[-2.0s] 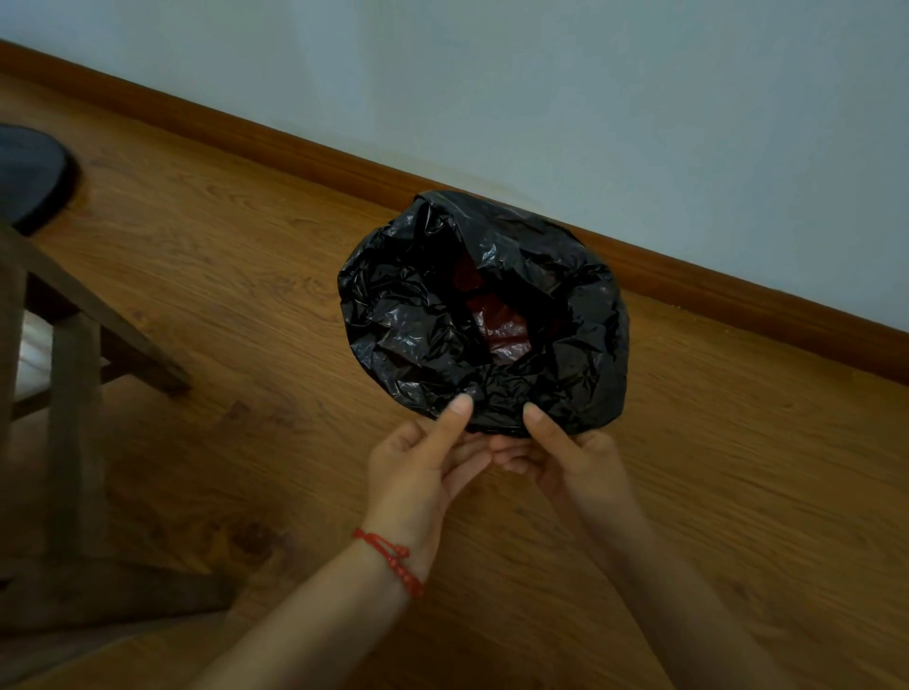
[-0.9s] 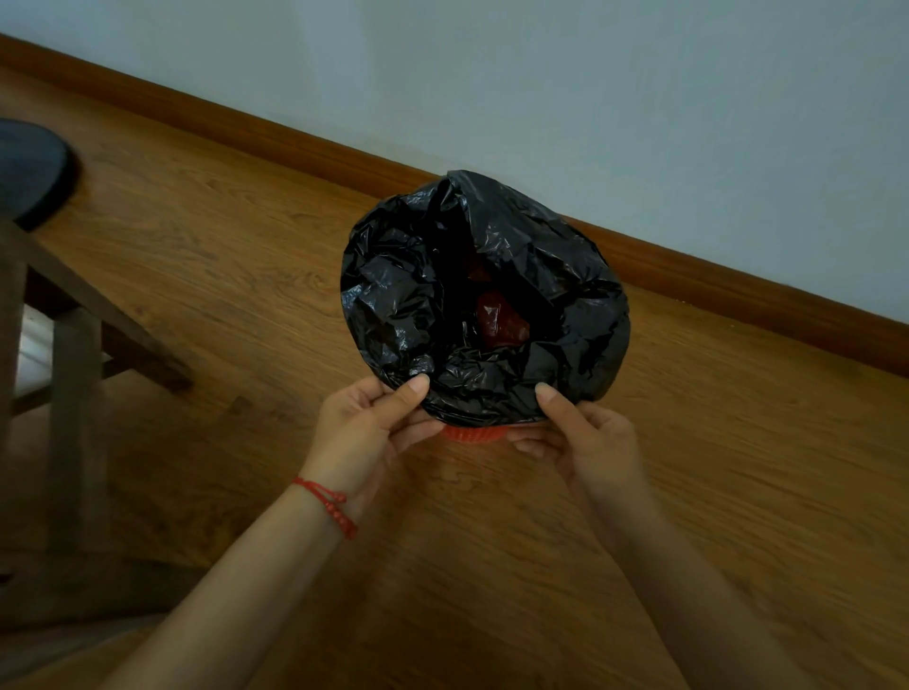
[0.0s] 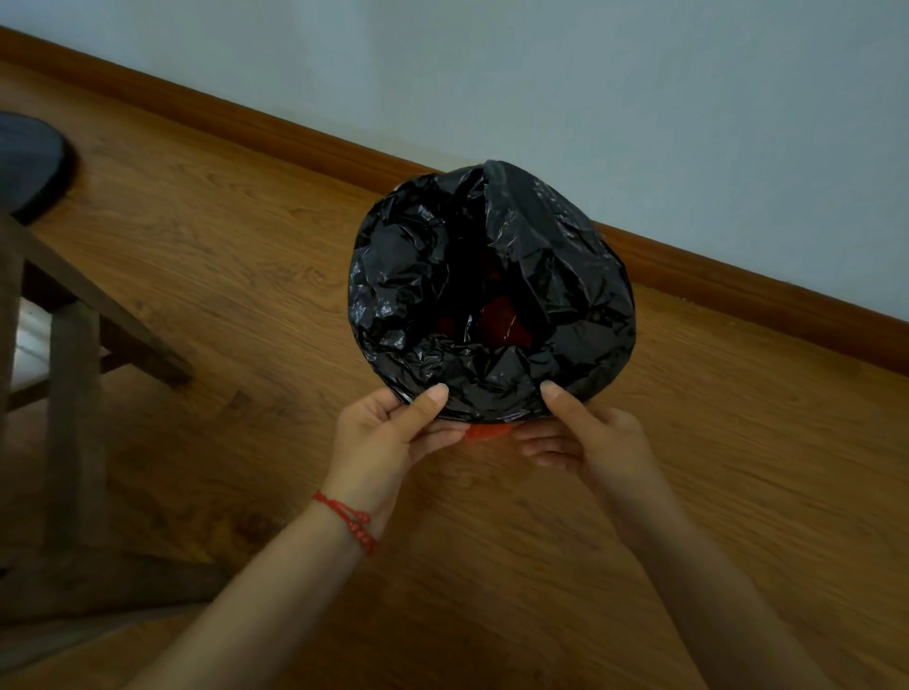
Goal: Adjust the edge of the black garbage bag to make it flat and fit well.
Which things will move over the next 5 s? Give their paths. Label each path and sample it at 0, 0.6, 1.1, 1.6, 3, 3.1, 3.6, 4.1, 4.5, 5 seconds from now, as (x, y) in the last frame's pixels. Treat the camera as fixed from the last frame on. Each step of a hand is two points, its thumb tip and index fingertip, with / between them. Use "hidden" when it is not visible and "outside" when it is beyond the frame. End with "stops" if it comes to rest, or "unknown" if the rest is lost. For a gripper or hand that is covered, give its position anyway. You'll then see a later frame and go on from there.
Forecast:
red plastic trash bin: (489, 430) (486, 332) (480, 434) (481, 432) (464, 433) stops
left hand: (445, 388)/(455, 389) (472, 401)/(474, 414) (443, 388)/(448, 395) (455, 394)/(453, 405) (418, 377)/(410, 396) (416, 378)/(407, 398) (407, 376)/(397, 392) stops
right hand: (546, 386)/(520, 411) (505, 401)/(482, 421) (523, 400)/(502, 418) (499, 408)/(486, 434) (529, 414)/(516, 440) (521, 426)/(508, 450) (616, 369)/(569, 361) (593, 396)/(584, 398) (618, 360)/(587, 350) (616, 372)/(606, 369)

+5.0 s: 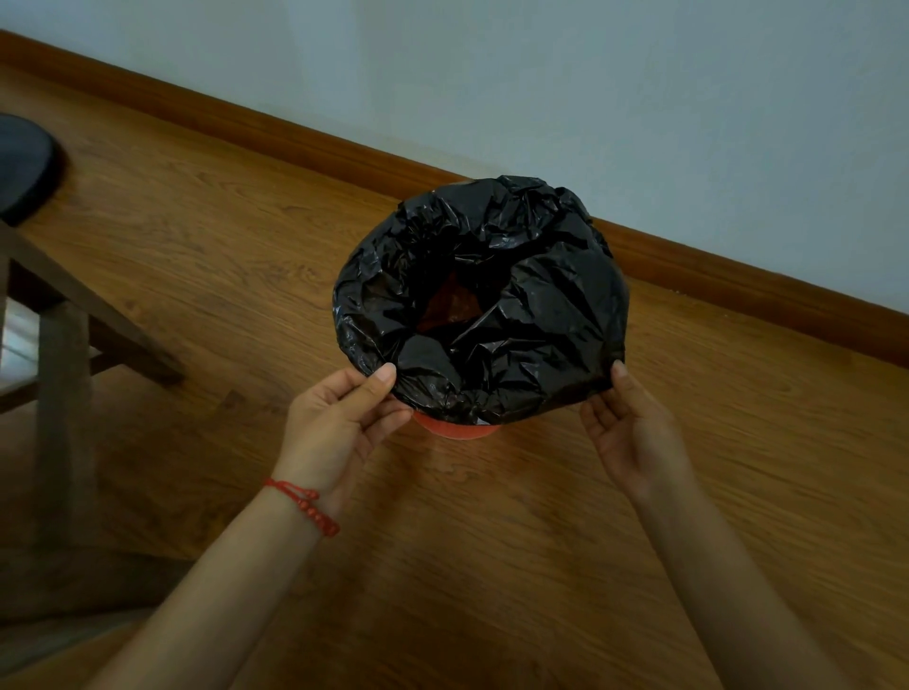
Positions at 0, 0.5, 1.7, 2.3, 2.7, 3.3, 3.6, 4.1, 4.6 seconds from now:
red plastic trash bin: (456, 430) (454, 432) (478, 422) (460, 418) (444, 412) (490, 405) (485, 410) (478, 413) (472, 413)
left hand: (394, 372)/(392, 382) (394, 369)/(391, 386) (442, 382)/(447, 388) (409, 365)/(418, 372) (465, 403)/(477, 415) (450, 367)/(459, 382) (443, 367)/(450, 384) (433, 364)/(443, 379) (424, 361)/(431, 379)
right hand: (609, 364)/(599, 362) (598, 353)/(581, 368) (527, 369)/(525, 388) (524, 364)/(512, 393) (513, 369)/(504, 398) (549, 380)/(525, 383) (590, 352)/(562, 342) (575, 385)/(572, 381) (589, 363)/(585, 356)

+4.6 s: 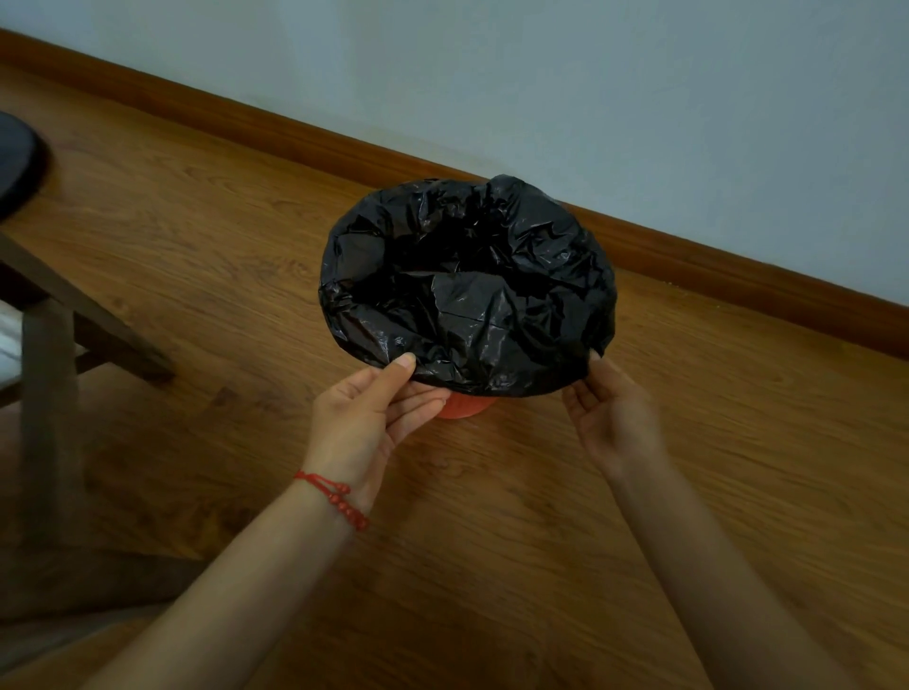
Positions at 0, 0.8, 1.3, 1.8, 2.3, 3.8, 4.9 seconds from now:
black garbage bag: (469, 287) (468, 286) (472, 286) (445, 286) (443, 284) (458, 275) (456, 291)
red plastic trash bin: (464, 407) (462, 405) (460, 404) (410, 392) (447, 281) (458, 395) (401, 395)
left hand: (415, 355)/(422, 373) (411, 352)/(416, 374) (403, 346)/(411, 368) (450, 373)/(463, 389) (443, 360)/(436, 376) (407, 340)/(423, 332) (436, 420)/(435, 402)
right hand: (581, 355)/(577, 348) (563, 340)/(539, 354) (539, 333)/(537, 336) (505, 350)/(498, 345) (522, 346)/(522, 362) (516, 342)/(523, 319) (502, 417)/(506, 395)

